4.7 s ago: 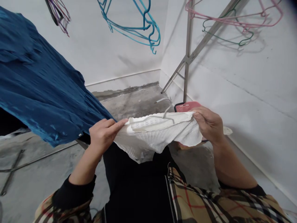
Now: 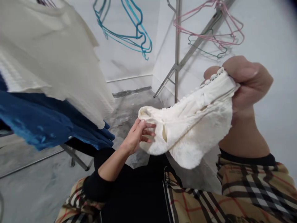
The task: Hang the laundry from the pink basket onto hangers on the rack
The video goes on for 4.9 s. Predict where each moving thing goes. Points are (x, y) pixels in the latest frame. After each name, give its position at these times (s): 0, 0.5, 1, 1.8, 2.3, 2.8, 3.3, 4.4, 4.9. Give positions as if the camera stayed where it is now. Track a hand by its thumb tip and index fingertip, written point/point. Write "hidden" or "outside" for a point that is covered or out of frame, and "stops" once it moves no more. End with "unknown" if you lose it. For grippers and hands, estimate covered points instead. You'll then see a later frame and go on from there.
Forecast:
white lace top: (190, 127) (146, 173) (157, 162) (150, 135) (132, 126) (136, 147) (124, 158) (121, 158) (120, 151)
bunch of blue hangers: (125, 26) (125, 26) (125, 26) (125, 26) (125, 26) (125, 26) (121, 17) hidden (176, 50)
right hand: (227, 63)/(234, 82) (142, 150)/(134, 164) (164, 153)/(155, 164) (152, 107)/(147, 107) (171, 91)/(167, 87) (153, 74)/(151, 71) outside/(124, 0) unknown

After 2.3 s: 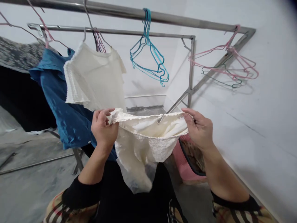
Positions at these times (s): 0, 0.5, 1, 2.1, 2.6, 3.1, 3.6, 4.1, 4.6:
white lace top: (144, 142) (144, 165) (132, 174) (128, 174) (128, 166) (129, 152) (135, 152) (143, 159) (142, 159)
thin blue wire hanger: hidden hidden hidden hidden (157, 77) (170, 140) (152, 145) (144, 145) (146, 148)
bunch of blue hangers: (149, 57) (149, 57) (146, 56) hidden (189, 86) stops
left hand: (118, 119)/(116, 112) (136, 150)/(136, 148) (131, 157)/(129, 154) (130, 157)/(128, 155) (127, 141)/(123, 145) (124, 129)/(122, 129) (133, 134)/(132, 133) (138, 140)/(135, 133) (139, 145)/(141, 139)
right hand: (184, 116)/(180, 111) (169, 99)/(167, 96) (153, 48)/(153, 50) unknown

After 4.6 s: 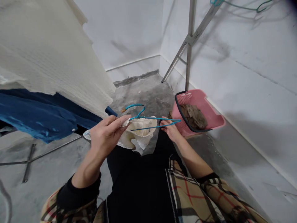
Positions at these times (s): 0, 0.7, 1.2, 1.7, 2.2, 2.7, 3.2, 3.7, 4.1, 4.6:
white lace top: (137, 133) (139, 135) (138, 134) (137, 135) (139, 135) (146, 131) (149, 128) (146, 129) (122, 81) (94, 44)
thin blue wire hanger: (139, 123) (131, 122) (126, 121) (124, 122) (134, 123) (149, 116) (152, 114) (139, 94) outside outside
left hand: (126, 123)/(128, 116) (119, 125)/(121, 119) (116, 123)/(116, 118) (112, 125)/(113, 119) (123, 125)/(124, 120) (120, 126)/(121, 120) (121, 118)/(124, 116) (118, 111)/(117, 101) (124, 121)/(120, 111) (122, 124)/(121, 115)
right hand: (162, 120)/(162, 117) (168, 118)/(167, 114) (168, 119)/(166, 109) (163, 119)/(160, 119) (161, 123)/(158, 122) (169, 116)/(166, 114) (173, 117)/(170, 115) (178, 106)/(174, 105) outside outside

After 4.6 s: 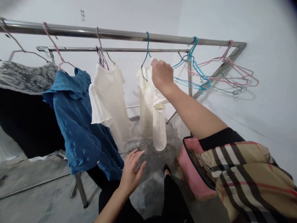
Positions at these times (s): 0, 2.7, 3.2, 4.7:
white lace top: (152, 108) (149, 119) stops
khaki garment: (200, 162) (177, 189) (160, 187) (164, 167)
left hand: (144, 162)/(144, 153) (169, 163)/(168, 150) (163, 174)/(167, 159) (139, 145)/(135, 136)

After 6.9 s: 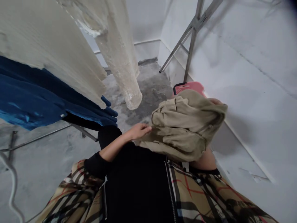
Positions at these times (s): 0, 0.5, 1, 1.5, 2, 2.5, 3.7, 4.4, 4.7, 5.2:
khaki garment: (186, 127) (189, 137) (176, 132) (152, 125) (151, 116) (135, 118) (133, 98) (121, 131) (120, 128) (121, 128)
left hand: (154, 129)/(151, 133) (167, 136)/(170, 117) (146, 112)/(146, 110) (153, 115)/(152, 116) (138, 105)/(138, 104) (130, 97)/(128, 95) (71, 59)/(70, 39) (119, 109)/(123, 112) (114, 106)/(119, 109) (115, 101)/(116, 96)

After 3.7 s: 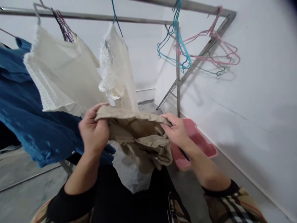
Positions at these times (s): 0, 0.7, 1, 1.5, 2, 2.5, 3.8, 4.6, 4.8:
khaki garment: (139, 136) (127, 165) (126, 162) (127, 162) (127, 149) (137, 145) (146, 153) (146, 159) (148, 157)
blue plastic hanger: hidden (175, 37) (177, 35) (165, 35) (159, 142) hidden (164, 143) (153, 144) (149, 143)
left hand: (106, 114)/(109, 105) (128, 144)/(130, 147) (124, 142)/(127, 145) (124, 138)/(126, 134) (126, 125)/(128, 126) (135, 124)/(133, 125) (143, 143)/(142, 138) (130, 149)/(131, 140) (124, 148)/(129, 144)
right hand: (162, 124)/(157, 120) (179, 54)/(181, 49) (185, 49)/(183, 51) (177, 59)/(176, 62) (174, 139)/(173, 140) unknown

